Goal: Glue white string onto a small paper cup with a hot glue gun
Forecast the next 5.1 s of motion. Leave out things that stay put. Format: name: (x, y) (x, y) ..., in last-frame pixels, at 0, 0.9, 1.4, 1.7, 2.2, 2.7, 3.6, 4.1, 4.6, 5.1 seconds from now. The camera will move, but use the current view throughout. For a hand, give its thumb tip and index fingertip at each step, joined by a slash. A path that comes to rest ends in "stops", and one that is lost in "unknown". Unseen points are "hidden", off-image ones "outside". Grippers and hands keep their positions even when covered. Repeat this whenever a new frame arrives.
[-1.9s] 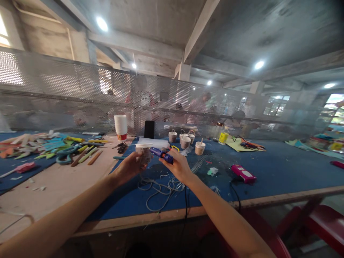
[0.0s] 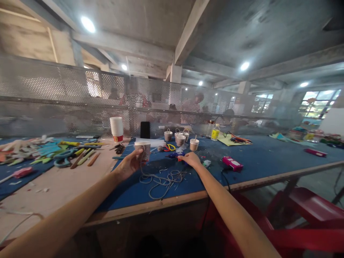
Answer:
left hand: (143, 152)/(147, 150) (146, 152)/(148, 148) (146, 152)/(151, 148) (146, 152)/(152, 148) (146, 152)/(152, 148) (147, 152)/(153, 148) (147, 153)/(153, 148) (146, 152)/(154, 149) (147, 152)/(153, 149) (150, 155)/(153, 151)
right hand: (178, 156)/(184, 162) (147, 155)/(149, 155) (155, 145)/(156, 148) (155, 145)/(156, 147) (155, 145)/(157, 147) (155, 146)/(157, 148) stops

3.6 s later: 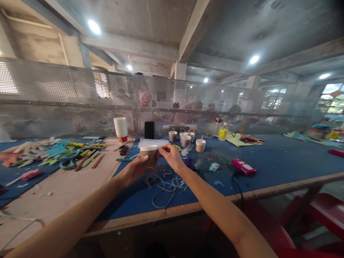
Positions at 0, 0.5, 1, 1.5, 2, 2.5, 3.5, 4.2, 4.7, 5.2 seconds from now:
blue hot glue gun: (188, 163) (188, 163) (188, 163) (188, 163) (188, 163) (188, 163) (184, 158) (170, 140) (166, 149) (163, 153)
left hand: (150, 156)/(157, 151) (149, 156)/(157, 152) (150, 155)/(156, 152) (154, 158)/(156, 153) (153, 159)/(156, 154) (149, 156)/(151, 153) stops
right hand: (159, 149)/(160, 151) (159, 149)/(160, 151) (159, 148)/(161, 150) (157, 150)/(159, 152) (158, 150)/(160, 152) (152, 158)/(151, 158) (189, 162)/(194, 166) (171, 149)/(171, 152) (163, 155)/(164, 160) (161, 159)/(162, 157)

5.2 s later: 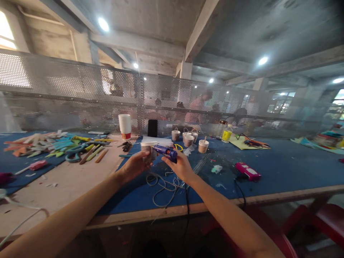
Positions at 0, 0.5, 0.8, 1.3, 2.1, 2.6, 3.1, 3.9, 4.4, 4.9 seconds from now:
blue hot glue gun: (166, 152) (166, 153) (165, 153) (166, 152) (167, 152) (167, 152) (168, 152) (168, 151) (168, 151) (175, 145)
right hand: (163, 158)/(164, 155) (164, 158)/(167, 155) (164, 158)/(167, 156) (164, 159)/(167, 156) (165, 158)/(167, 155) (165, 158)/(168, 156) (166, 157)/(169, 155) (166, 157)/(168, 154) (167, 157)/(168, 153) (170, 151)/(171, 154)

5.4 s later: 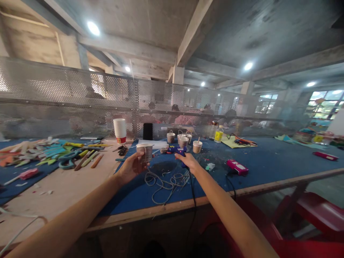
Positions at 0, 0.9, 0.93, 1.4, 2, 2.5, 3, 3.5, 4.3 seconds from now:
small paper cup wrapped with string: (145, 152) (147, 153) (147, 153) (147, 153) (149, 154) stops
blue hot glue gun: (177, 150) (182, 158) (182, 158) (185, 162) stops
left hand: (145, 155)/(150, 151) (148, 156)/(152, 153) (149, 156)/(152, 153) (151, 157)/(152, 152) (150, 156)/(156, 151) stops
right hand: (175, 154)/(177, 159) (163, 157)/(166, 158) (159, 158)/(163, 158) (153, 156)/(155, 156) (159, 150)/(160, 152) stops

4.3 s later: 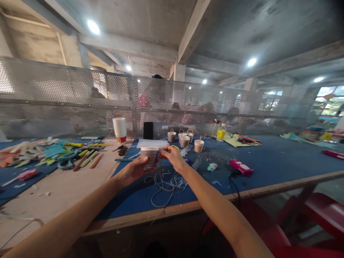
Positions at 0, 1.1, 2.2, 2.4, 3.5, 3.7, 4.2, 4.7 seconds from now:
small paper cup wrapped with string: (149, 157) (152, 156) (143, 153) (140, 150) (136, 150) (135, 150) (142, 152) (143, 153)
left hand: (149, 158)/(157, 154) (150, 157)/(156, 153) (147, 156)/(151, 155) (144, 154)/(148, 152) (139, 149)/(143, 150) (139, 150)/(143, 149) (145, 155)/(149, 151) (145, 155)/(150, 151)
right hand: (158, 151)/(160, 152) (160, 150)/(161, 152) (151, 162)/(153, 163) (149, 171)/(148, 171) (164, 149)/(163, 149) (163, 152)/(162, 152) (151, 171)/(149, 170) (187, 159)/(191, 161)

